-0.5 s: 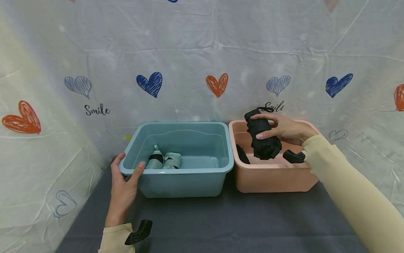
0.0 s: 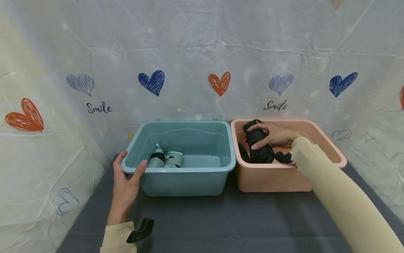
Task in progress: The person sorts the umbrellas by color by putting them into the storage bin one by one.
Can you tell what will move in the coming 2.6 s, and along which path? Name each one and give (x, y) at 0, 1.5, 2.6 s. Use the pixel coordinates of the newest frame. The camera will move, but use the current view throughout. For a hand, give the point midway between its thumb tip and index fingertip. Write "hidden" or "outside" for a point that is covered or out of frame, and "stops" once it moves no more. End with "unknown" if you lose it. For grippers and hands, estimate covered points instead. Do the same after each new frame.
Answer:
black folded umbrella: (259, 143) (256, 150) (254, 156)
right hand: (237, 139) (236, 151) (237, 147)

